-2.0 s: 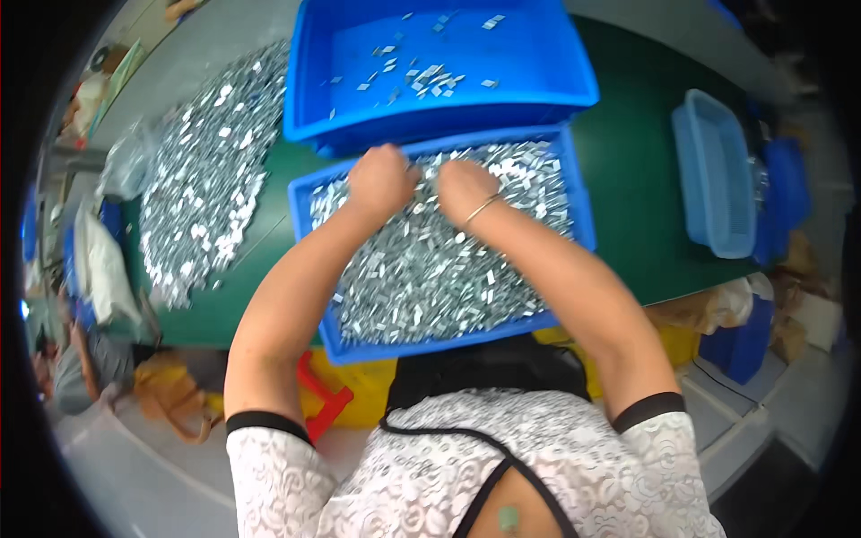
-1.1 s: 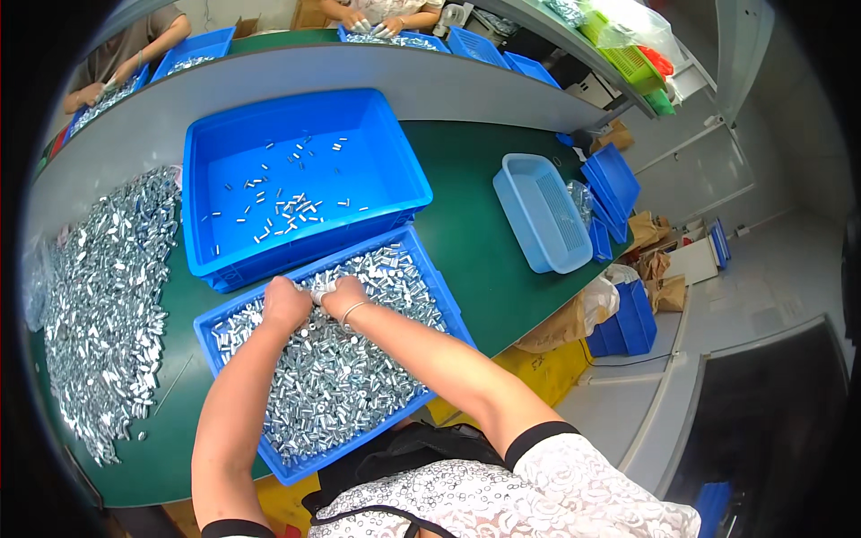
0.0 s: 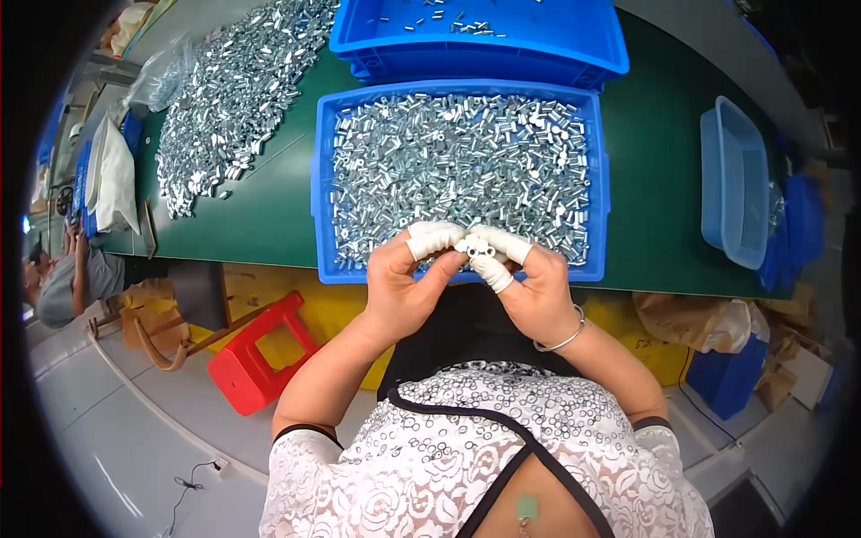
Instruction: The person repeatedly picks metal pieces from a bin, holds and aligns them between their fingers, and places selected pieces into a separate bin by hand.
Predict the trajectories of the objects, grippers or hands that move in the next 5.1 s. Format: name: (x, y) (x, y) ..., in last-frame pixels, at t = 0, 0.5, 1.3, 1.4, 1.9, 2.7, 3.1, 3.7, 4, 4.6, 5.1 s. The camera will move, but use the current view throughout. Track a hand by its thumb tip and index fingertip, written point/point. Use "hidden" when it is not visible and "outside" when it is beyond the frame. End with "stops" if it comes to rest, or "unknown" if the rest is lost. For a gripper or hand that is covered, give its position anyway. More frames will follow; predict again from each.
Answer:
bunch of small metal sleeves: (476, 249) (392, 239) (361, 247) (362, 246) (376, 234) hidden hidden hidden hidden hidden hidden
bunch of small metal sleeves: hidden hidden hidden hidden hidden hidden (420, 197) (423, 229) (400, 236) (375, 253) (391, 179)
left hand: (457, 255)/(461, 238) (380, 252)/(386, 234) (350, 254)/(356, 239) (353, 257)/(358, 240) (369, 244)/(369, 232) (404, 198)/(404, 190) (423, 208)/(419, 178) (402, 236)/(410, 198) (386, 241)/(391, 224) (365, 264)/(366, 236) (362, 240)/(362, 217)
right hand: (480, 262)/(477, 235) (395, 258)/(394, 238) (369, 262)/(367, 232) (366, 259)/(366, 232) (375, 251)/(374, 227) (501, 6)/outside (423, 200)/(424, 193) (434, 219)/(413, 224) (411, 227)/(391, 232) (384, 235)/(370, 250) (399, 164)/(389, 179)

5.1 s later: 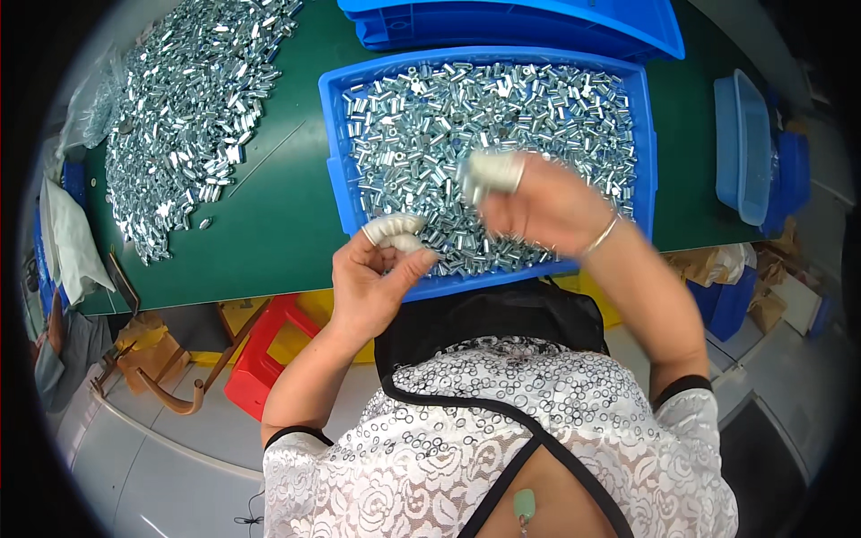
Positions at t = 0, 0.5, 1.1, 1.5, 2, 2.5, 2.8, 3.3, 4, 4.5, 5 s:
bunch of small metal sleeves: hidden hidden hidden hidden hidden hidden (521, 128) (567, 171) (570, 262) (521, 253) (522, 210)
left hand: (433, 259)/(423, 228) (430, 226)/(419, 204) (509, 149)/(502, 129) (502, 132)/(497, 118) (505, 127)/(507, 114) (510, 132)/(507, 117) (505, 134)/(501, 125) (555, 174)/(560, 162) (566, 274)/(569, 263) (516, 264)/(513, 247) (522, 222)/(521, 212)
right hand: (481, 164)/(464, 181) (556, 18)/(549, 10) (558, 150)/(554, 137) (529, 138)/(527, 130) (532, 142)/(532, 129) (531, 142)/(530, 136) (534, 142)/(535, 134) (583, 168)/(571, 166) (581, 263)/(560, 269) (544, 253)/(522, 246) (560, 216)/(551, 231)

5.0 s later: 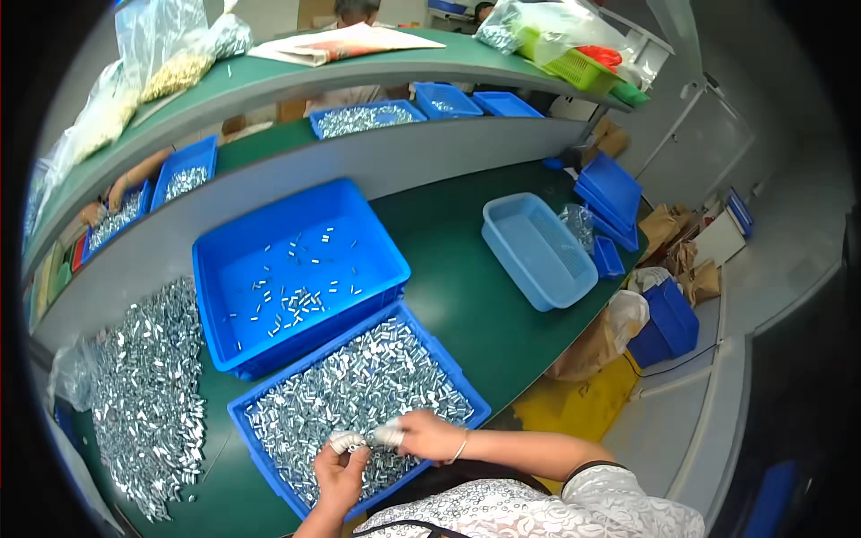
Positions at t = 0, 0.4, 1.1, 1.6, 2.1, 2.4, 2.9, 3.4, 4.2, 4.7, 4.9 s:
light blue plastic basket: (540, 250) (538, 245) (537, 86) (468, 27) hidden hidden hidden hidden hidden hidden hidden
bunch of small metal sleeves: (361, 444) (380, 435) (431, 425) (414, 451) (344, 447) (281, 320) hidden hidden hidden hidden hidden
left hand: (364, 450)/(361, 445) (386, 428)/(392, 433) (434, 416)/(437, 420) (418, 450)/(421, 449) (345, 444)/(354, 444) (292, 328)/(288, 322) (363, 383)/(363, 373) (382, 401)/(373, 394) (380, 399)/(385, 395) (366, 391)/(364, 384) (375, 414)/(367, 406)
right hand: (378, 437)/(389, 446) (561, 274)/(588, 276) (607, 156)/(596, 149) (517, 13)/(513, 17) (437, 58)/(448, 32) (429, 363)/(421, 355) (413, 393)/(403, 380) (399, 397)/(390, 387) (405, 386)/(398, 379) (393, 395)/(393, 391) (404, 389)/(401, 387)

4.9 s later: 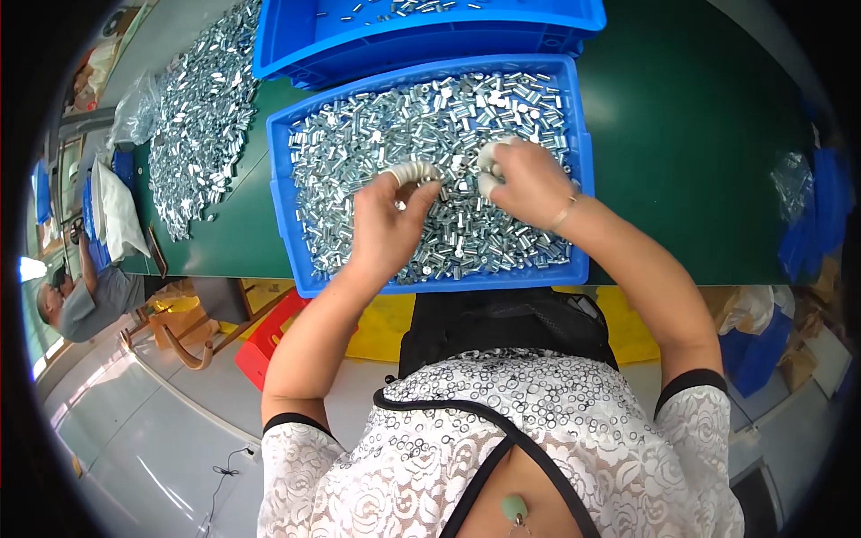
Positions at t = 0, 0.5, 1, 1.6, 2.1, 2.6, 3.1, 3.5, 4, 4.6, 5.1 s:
bunch of small metal sleeves: (436, 179) (415, 235) (373, 262) (350, 278) (371, 275) hidden hidden hidden hidden hidden hidden
bunch of small metal sleeves: hidden hidden hidden hidden hidden hidden hidden hidden (403, 224) (363, 266) (398, 231)
left hand: (435, 192)/(431, 177) (408, 246)/(408, 223) (369, 270)/(366, 254) (348, 287)/(339, 271) (364, 266)/(383, 254) (381, 10)/(380, 0) (458, 156)/(451, 143) (466, 162)/(461, 146) (399, 230)/(402, 212) (362, 273)/(361, 258) (387, 220)/(409, 210)
right hand: (497, 178)/(497, 173) (429, 247)/(425, 226) (389, 275)/(379, 253) (361, 285)/(352, 269) (386, 291)/(384, 269) (503, 247)/(502, 233) (522, 183)/(522, 171) (508, 159)/(511, 148) (411, 244)/(412, 223) (373, 281)/(370, 264) (431, 265)/(434, 247)

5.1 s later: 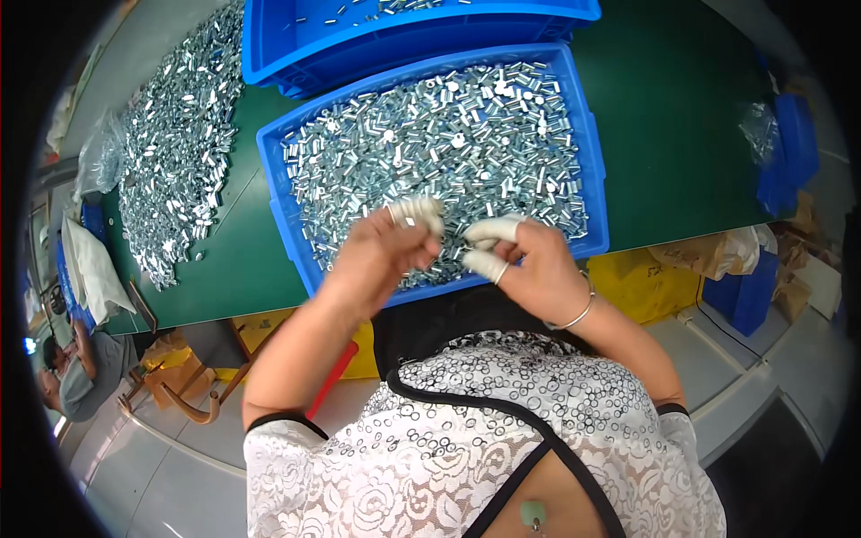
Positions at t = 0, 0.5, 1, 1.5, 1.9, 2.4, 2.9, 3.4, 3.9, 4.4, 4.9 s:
bunch of small metal sleeves: hidden hidden hidden hidden (490, 144) (457, 209) (505, 229) (522, 274) (468, 287) (422, 269) (445, 195)
left hand: (421, 218)/(440, 206) (453, 31)/(448, 15) (466, 146)/(459, 140) (480, 146)/(474, 137) (478, 149)/(483, 143) (448, 205)/(472, 187) (503, 245)/(504, 215) (527, 283)/(526, 258) (471, 300)/(464, 270) (428, 278)/(422, 247) (431, 175)/(451, 175)
right hand: (474, 258)/(473, 239) (552, 213)/(547, 203) (487, 136)/(479, 117) (505, 143)/(504, 130) (493, 166)/(497, 151) (470, 206)/(465, 194) (532, 230)/(504, 214) (537, 266)/(495, 253) (486, 285)/(448, 268) (441, 270)/(416, 251) (479, 222)/(473, 198)

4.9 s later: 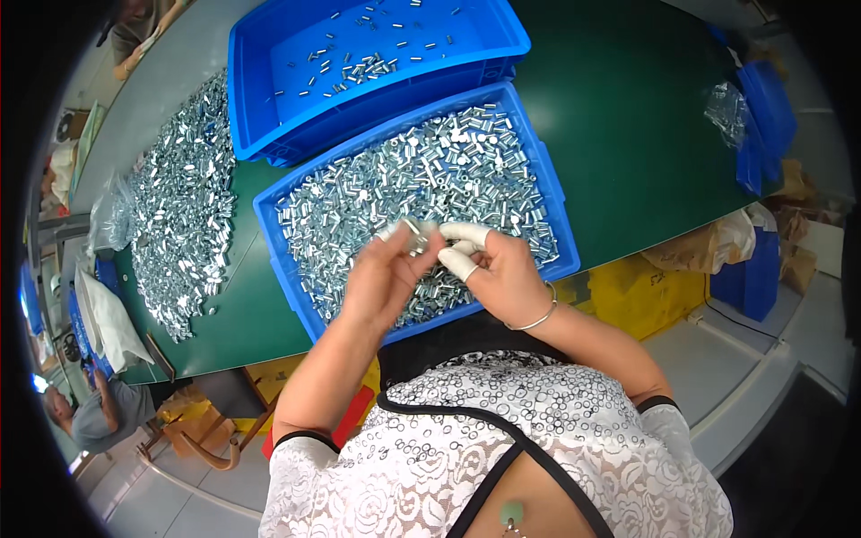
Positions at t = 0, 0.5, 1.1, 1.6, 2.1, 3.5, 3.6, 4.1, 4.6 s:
bunch of small metal sleeves: hidden hidden hidden hidden hidden (457, 243) (461, 267) (406, 316) (370, 341)
left hand: (403, 225)/(421, 222) (354, 60)/(348, 54) (425, 183)/(428, 176) (432, 187)/(434, 179) (430, 189)/(429, 178) (457, 260)/(450, 247) (460, 282)/(451, 268) (398, 324)/(393, 316) (363, 348)/(360, 336)
right hand: (448, 260)/(442, 239) (532, 239)/(524, 225) (460, 198)/(456, 183) (464, 190)/(460, 183) (454, 193)/(452, 182) (470, 262)/(467, 250) (473, 281)/(467, 268) (422, 321)/(413, 302) (381, 350)/(377, 332)

